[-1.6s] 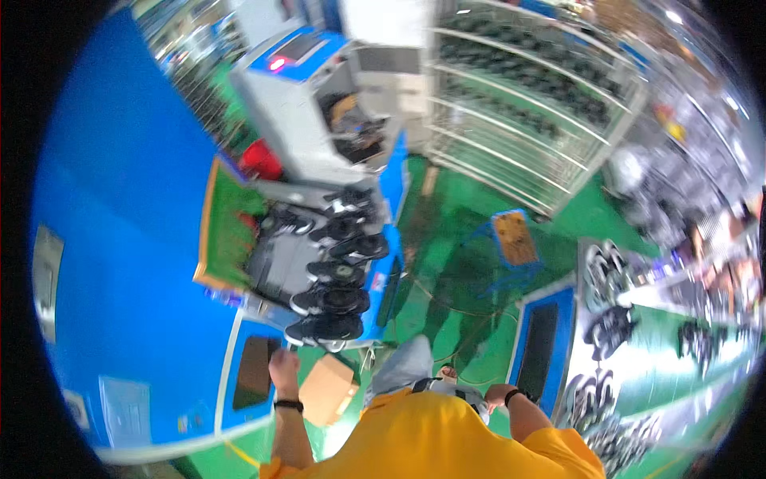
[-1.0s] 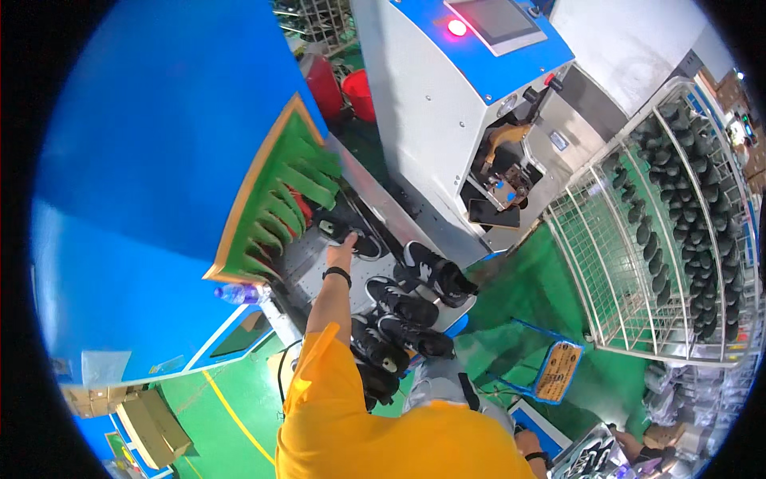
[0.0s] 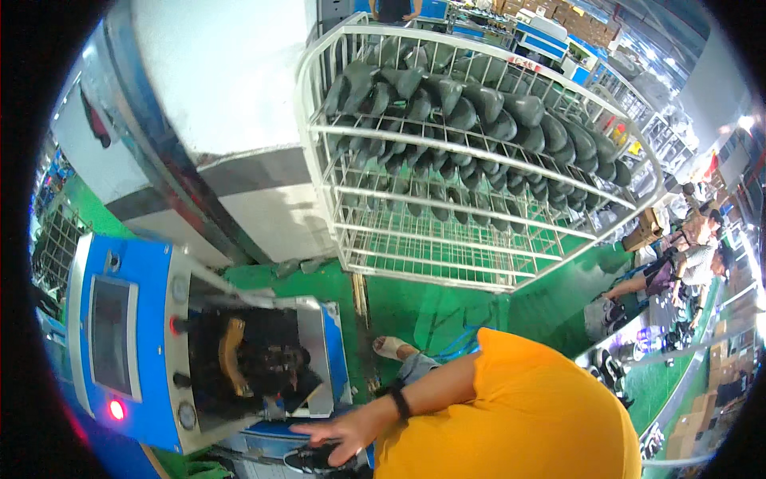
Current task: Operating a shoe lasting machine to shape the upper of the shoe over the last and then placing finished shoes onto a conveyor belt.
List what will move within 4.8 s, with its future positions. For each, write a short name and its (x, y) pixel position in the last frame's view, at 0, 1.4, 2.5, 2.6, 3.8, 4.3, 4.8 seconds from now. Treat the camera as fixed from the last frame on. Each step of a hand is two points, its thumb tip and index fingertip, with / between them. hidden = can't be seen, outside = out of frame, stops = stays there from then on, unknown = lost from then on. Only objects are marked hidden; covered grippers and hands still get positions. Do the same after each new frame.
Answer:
black sneaker with white logo: hidden (297, 331) (260, 342) (259, 341) (367, 375) (317, 432) (386, 304)
dark green shoe last: hidden hidden hidden hidden (282, 357) (312, 338) (503, 242)
left hand: (267, 426)/(264, 412) (321, 375)/(311, 369) (316, 391)/(313, 386) (308, 388)/(307, 385) (340, 379)/(356, 363) (336, 437)/(341, 436) (382, 335)/(364, 331)
right hand: (340, 460)/(299, 424) (272, 335)/(246, 306) (254, 361)/(218, 330) (253, 360)/(219, 325) (337, 358)/(313, 335) (340, 336)/(320, 319) (502, 264)/(514, 251)

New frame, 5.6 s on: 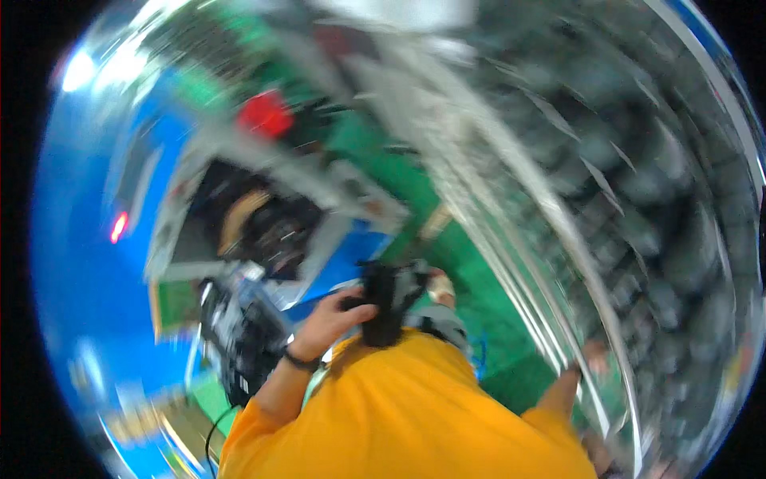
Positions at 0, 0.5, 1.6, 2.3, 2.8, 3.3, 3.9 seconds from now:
black sneaker with white logo: (389, 298) (224, 343) hidden (203, 368) stops
black sneaker with white logo: hidden hidden (243, 290) (191, 306) (288, 294) (291, 237) (300, 219)
dark green shoe last: hidden hidden hidden (188, 319) (269, 306) hidden hidden
left hand: (369, 311)/(367, 301) (253, 353)/(252, 352) (243, 270)/(240, 297) (241, 343)/(213, 323) (291, 323)/(293, 308) (288, 287)/(297, 292) (309, 256)/(318, 257)
right hand: (594, 330)/(601, 329) (407, 215)/(404, 209) (193, 252)/(182, 208) (203, 332)/(181, 268) (275, 284)/(272, 286) (287, 238)/(272, 193) (290, 213)/(272, 182)

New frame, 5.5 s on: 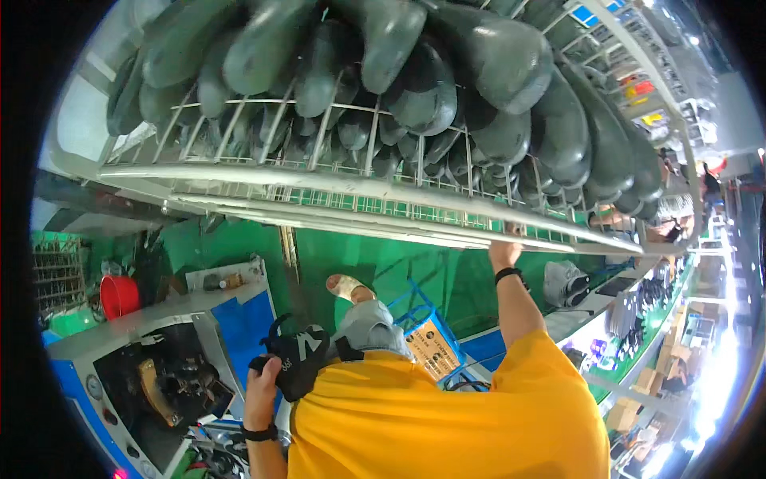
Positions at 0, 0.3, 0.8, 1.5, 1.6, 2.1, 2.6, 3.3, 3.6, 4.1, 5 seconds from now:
black sneaker with white logo: (298, 356) (303, 345) (306, 347) (275, 473) outside outside (465, 478) hidden hidden hidden hidden
black sneaker with white logo: outside outside outside outside outside outside outside outside outside (226, 460) (194, 472)
dark green shoe last: outside outside outside outside outside outside outside outside outside (222, 453) hidden
left hand: (275, 361)/(281, 359) (286, 347)/(289, 350) (286, 353)/(289, 353) outside outside outside (479, 476)/(489, 469) (460, 464)/(460, 461) outside (237, 446)/(224, 448) (218, 451)/(229, 447)
right hand: (496, 229)/(511, 220) (510, 215)/(518, 209) (510, 218)/(518, 213) (356, 272)/(353, 260) (334, 266)/(332, 252) (266, 293)/(260, 280) (247, 327)/(244, 319) (231, 388)/(226, 383) (138, 466)/(126, 467) (149, 463)/(134, 467) (206, 453)/(168, 434)

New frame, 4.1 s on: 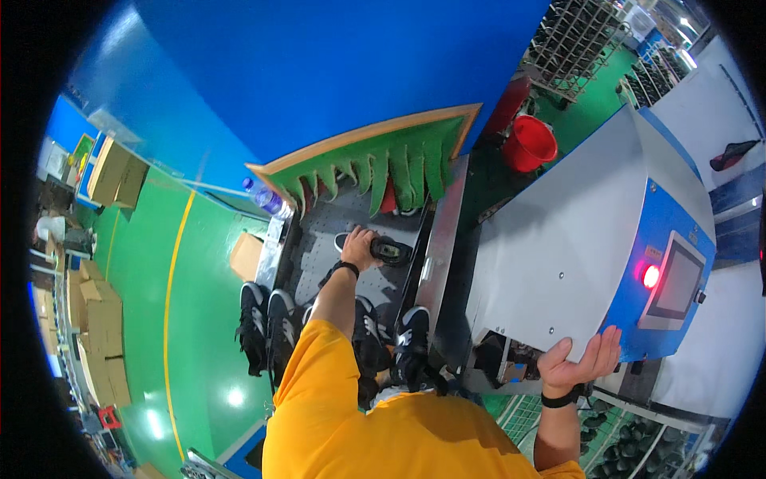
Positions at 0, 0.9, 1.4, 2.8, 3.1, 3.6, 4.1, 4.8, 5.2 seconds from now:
black sneaker with white logo: (378, 249) (525, 406) (572, 397) (524, 424) (488, 438) (488, 412) (510, 423) (386, 349) (395, 363)
dark green shoe last: (389, 250) hidden hidden (553, 363) (548, 378) (554, 422) (592, 409) hidden hidden
left hand: (380, 263)/(380, 235) (496, 401)/(484, 402) (496, 403)/(487, 400) (482, 375)/(486, 394) (497, 410)/(497, 416) (489, 411)/(485, 399) (521, 428)/(505, 420) (390, 385)/(374, 377) (400, 390)/(382, 387)
right hand: (573, 337)/(603, 329) (520, 413)/(552, 366) (570, 388)/(594, 359) (506, 431)/(531, 412) (528, 409)/(545, 390) (554, 435)/(547, 428) (586, 414)/(582, 413) (571, 381)/(571, 369) (623, 354)/(640, 332)

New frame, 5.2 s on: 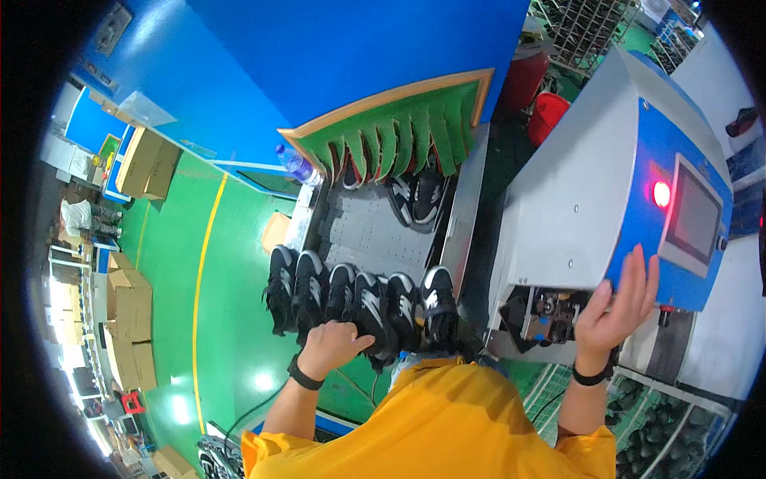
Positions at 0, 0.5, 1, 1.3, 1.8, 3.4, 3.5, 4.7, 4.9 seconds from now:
black sneaker with white logo: (372, 314) (362, 309) (347, 302) (347, 302) (347, 302) (347, 302) (347, 302) (347, 302) (335, 304)
black sneaker with white logo: (401, 199) (390, 193) (488, 341) (532, 402) (580, 379) (544, 429) (551, 424) (462, 406) (360, 335)
dark green shoe last: hidden hidden (446, 259) (484, 348) (547, 337) (551, 337) (552, 335) hidden hidden
left hand: (371, 339)/(355, 337) (398, 216)/(391, 215) (449, 371)/(463, 362) (503, 393)/(499, 350) (511, 390)/(506, 397) (507, 390)/(511, 393) (504, 386)/(506, 388) (374, 378)/(367, 362) (356, 333)/(347, 327)
right hand: (615, 279)/(634, 251) (588, 307)/(619, 276) (507, 334)/(504, 281) (525, 365)/(513, 334) (568, 363)/(589, 330) (542, 366)/(547, 344) (544, 355)/(544, 334) (587, 403)/(583, 406) (569, 373)/(563, 377)

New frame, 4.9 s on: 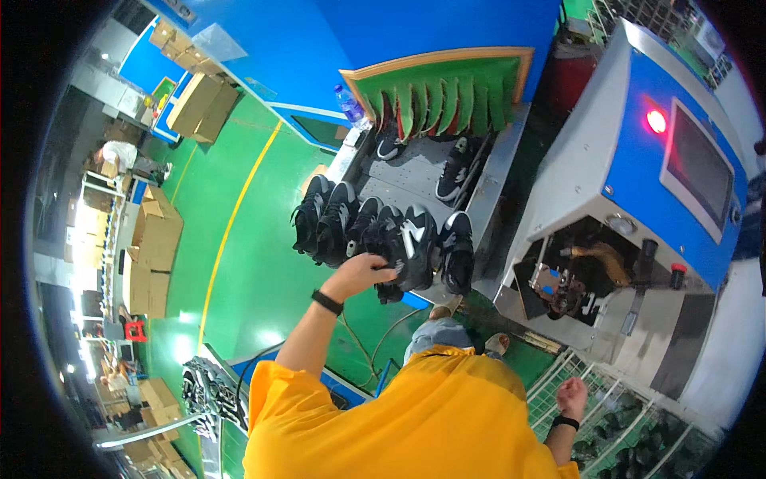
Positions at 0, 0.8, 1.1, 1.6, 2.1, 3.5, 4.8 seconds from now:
black sneaker with white logo: (385, 239) (267, 411) outside hidden hidden hidden hidden
black sneaker with white logo: (414, 248) (297, 398) (242, 471) hidden hidden hidden hidden
black sneaker with white logo: (456, 170) (456, 170) (456, 170) (456, 170) (456, 159) (603, 317) (534, 360)
dark green shoe last: hidden hidden hidden hidden (451, 141) hidden (586, 305)
left hand: (397, 275)/(387, 270) (294, 419)/(292, 420) outside (427, 212)/(423, 199) (462, 156)/(457, 157) (528, 330)/(519, 329) (537, 339)/(533, 353)
right hand: (581, 375)/(574, 377) (545, 324)/(548, 332) (543, 324)/(546, 335) (619, 195)/(645, 173) (606, 203)/(638, 186) (599, 305)/(627, 278) (575, 331)/(589, 319)

